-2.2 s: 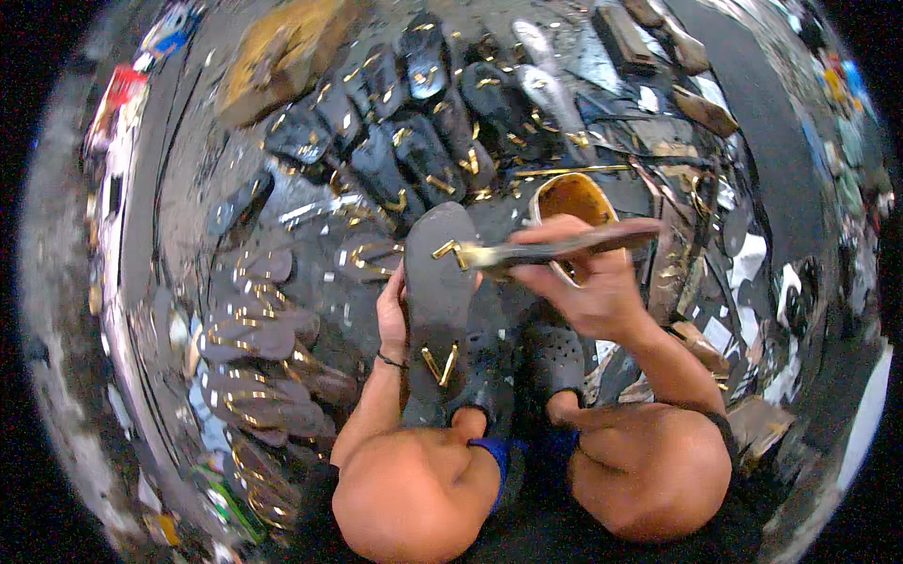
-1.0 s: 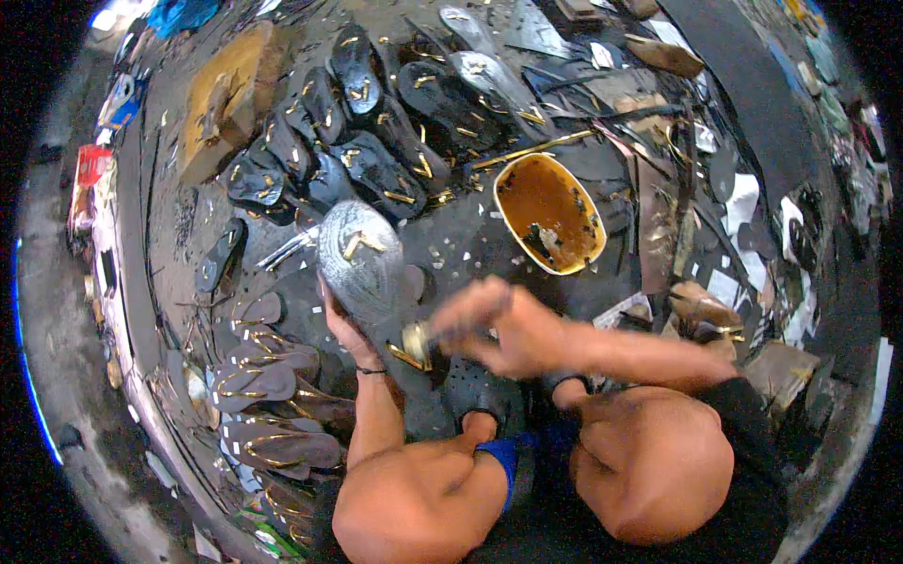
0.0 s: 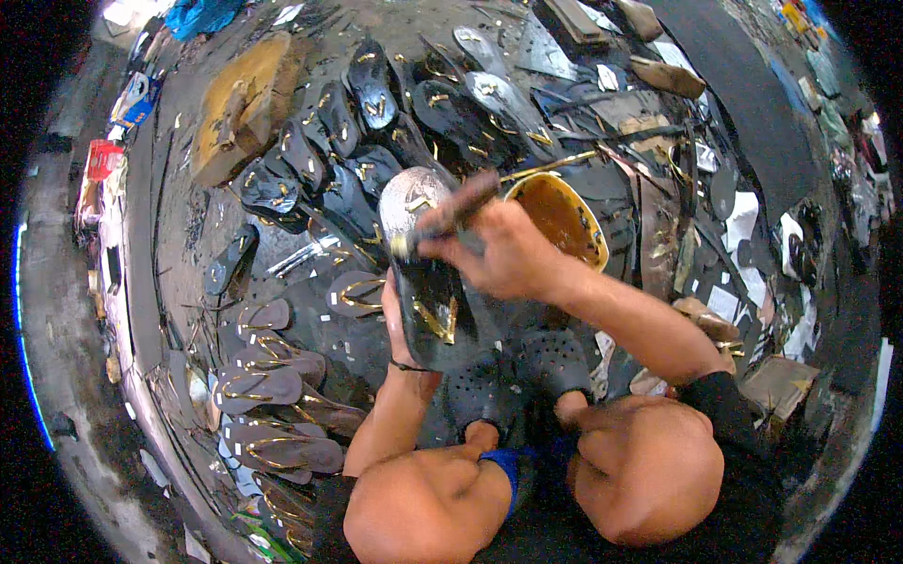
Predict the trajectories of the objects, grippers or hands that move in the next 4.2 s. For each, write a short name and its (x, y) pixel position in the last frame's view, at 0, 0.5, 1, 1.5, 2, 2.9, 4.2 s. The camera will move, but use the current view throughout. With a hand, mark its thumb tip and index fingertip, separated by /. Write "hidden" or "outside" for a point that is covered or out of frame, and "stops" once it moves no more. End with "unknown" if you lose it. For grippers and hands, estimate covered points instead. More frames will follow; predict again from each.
wooden-handled glue brush: (444, 216) (471, 381) (468, 442) (548, 267) (604, 266) (588, 286) (424, 324)
dark flip-flop with gold straps: (427, 268) (370, 245) (415, 242) (393, 195) (416, 64) stops
dark flip-flop with gold straps: (363, 295) (363, 295) (363, 295) (363, 295) (363, 295) (402, 339) (430, 323)
left hand: (384, 262)/(421, 244) (341, 268)/(373, 242) (382, 252)/(412, 234) (360, 196)/(387, 178) (393, 131)/(399, 125) (457, 346)/(421, 316) (375, 295)/(413, 269)
right hand: (433, 285)/(425, 260) (461, 374)/(432, 359) (461, 395)/(421, 387) (511, 291)/(512, 269) (577, 275)/(581, 258) (586, 299)/(591, 292) (440, 315)/(425, 292)

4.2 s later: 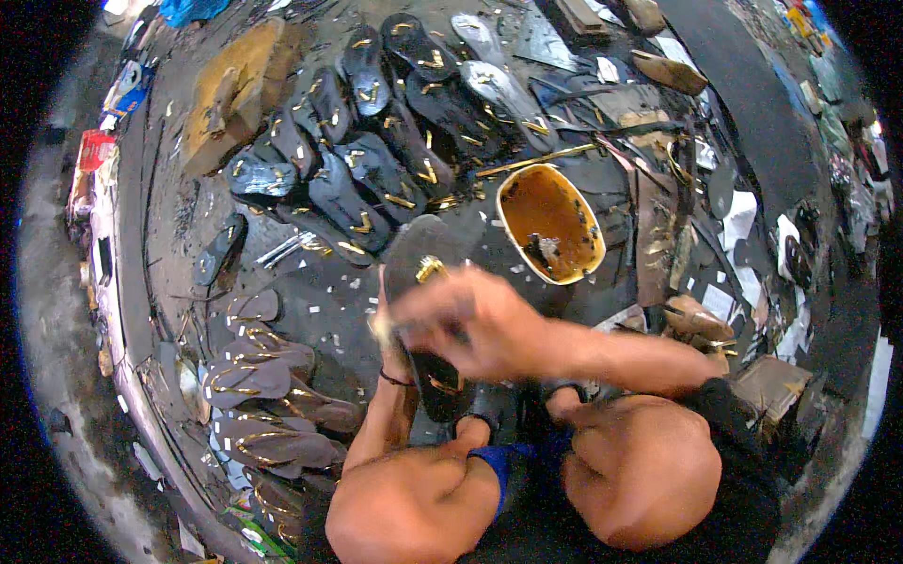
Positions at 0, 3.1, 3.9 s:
wooden-handled glue brush: (420, 316) (448, 289) (571, 259)
dark flip-flop with gold straps: (427, 316) (380, 246) (298, 253)
left hand: (371, 283)/(411, 257) (409, 280)/(391, 252) (268, 242)/(254, 245)
right hand: (437, 307)/(423, 283) (459, 300)/(434, 291) (553, 285)/(554, 271)

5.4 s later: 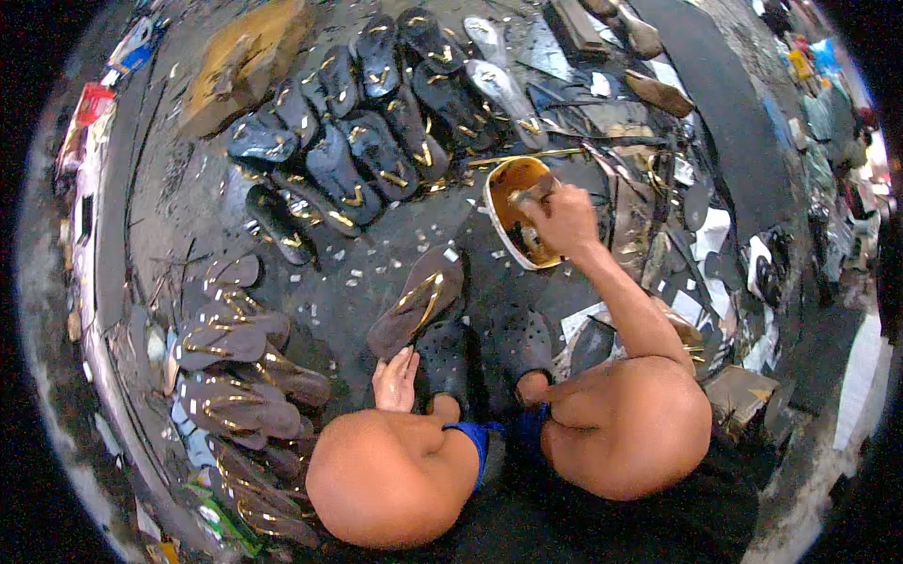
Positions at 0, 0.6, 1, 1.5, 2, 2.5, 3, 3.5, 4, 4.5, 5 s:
wooden-handled glue brush: (536, 193) (573, 235) (439, 234) (462, 139) (455, 302) (590, 254) (451, 142) (455, 289) (423, 316) (486, 292) (571, 256)
dark flip-flop with gold straps: (416, 300) (431, 279) (429, 272) (429, 280) (373, 266) (380, 307) (420, 186) (360, 184) (418, 187) (375, 191) (403, 190)
left hand: (402, 355)/(392, 342) (451, 283)/(444, 247) (384, 232)/(420, 217) (378, 243)/(415, 226) (322, 247)/(347, 227) (344, 309)/(381, 301) (359, 178)/(422, 170) (307, 186)/(358, 157) (380, 222)/(401, 207) (338, 188)/(368, 168) (386, 203)/(408, 190)
right hand: (526, 203)/(542, 196) (545, 261)/(542, 242) (445, 249)/(424, 231) (448, 175)/(448, 151) (449, 324)/(438, 316) (581, 270)/(591, 260) (424, 179)/(425, 162) (438, 298)/(429, 276) (428, 296)/(404, 282) (457, 317)/(444, 297) (541, 269)/(544, 261)

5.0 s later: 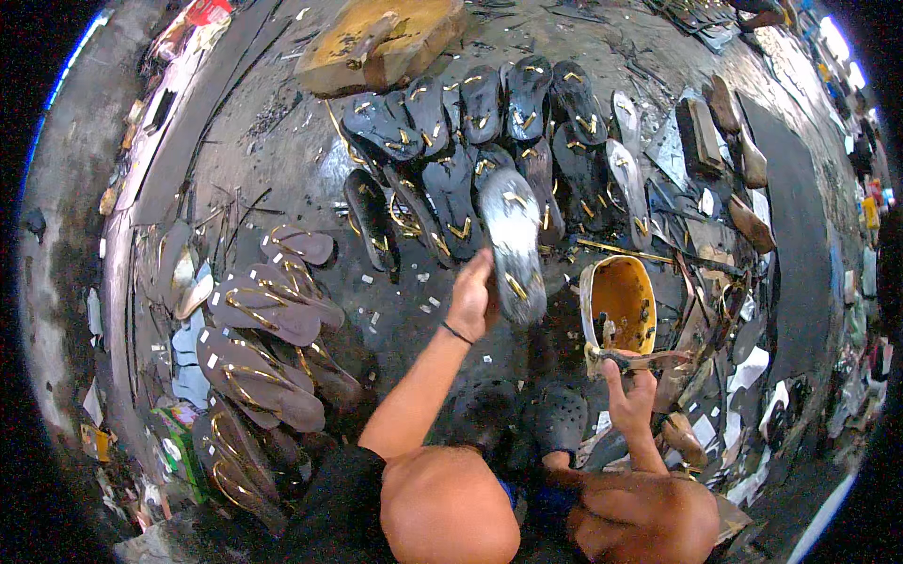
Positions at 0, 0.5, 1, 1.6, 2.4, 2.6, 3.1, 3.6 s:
wooden-handled glue brush: (638, 360) (654, 335) (667, 299) (644, 373) (533, 361) (629, 239) (620, 306) (639, 400)
dark flip-flop with gold straps: (512, 244) (426, 198) stops
dark flip-flop with gold straps: (265, 310) (265, 310) (286, 285) (506, 368) (499, 327) (488, 325) (415, 344) (475, 322)
left hand: (488, 247)/(512, 243) (429, 366)/(417, 332) (274, 302)/(276, 286) (518, 388)/(521, 351) (460, 289)/(497, 279) (451, 285)/(495, 276) (385, 309)/(417, 306) (421, 310)/(480, 320)
right hand: (608, 363)/(612, 355) (638, 334)/(639, 326) (647, 301)/(659, 296) (628, 390)/(631, 383) (536, 337)/(538, 323) (590, 253)/(594, 238) (596, 321)/(598, 312) (635, 401)/(639, 393)

